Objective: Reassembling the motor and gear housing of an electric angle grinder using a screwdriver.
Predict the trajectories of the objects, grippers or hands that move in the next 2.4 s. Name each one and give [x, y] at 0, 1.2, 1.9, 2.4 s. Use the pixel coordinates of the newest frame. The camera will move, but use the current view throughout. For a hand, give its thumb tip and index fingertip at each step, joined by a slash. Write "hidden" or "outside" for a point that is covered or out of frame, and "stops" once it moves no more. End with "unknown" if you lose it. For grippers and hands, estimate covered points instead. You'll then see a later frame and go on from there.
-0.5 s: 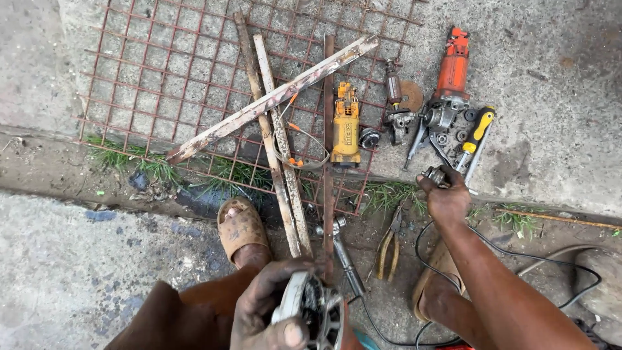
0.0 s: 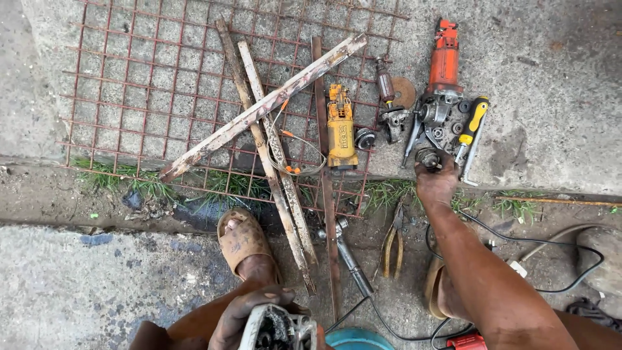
orange angle grinder with open silver gear housing: [282, 331] [358, 311] [355, 290] [369, 292]
round metal gear and spindle assembly: [428, 158] [423, 172] stops
left hand: [263, 336]/[274, 300] [286, 337]/[352, 257] [384, 321]/[334, 220] [395, 331]/[362, 245]
right hand: [419, 169]/[436, 153] outside/[349, 303] [399, 330]/[381, 292] [410, 259]/[392, 232]

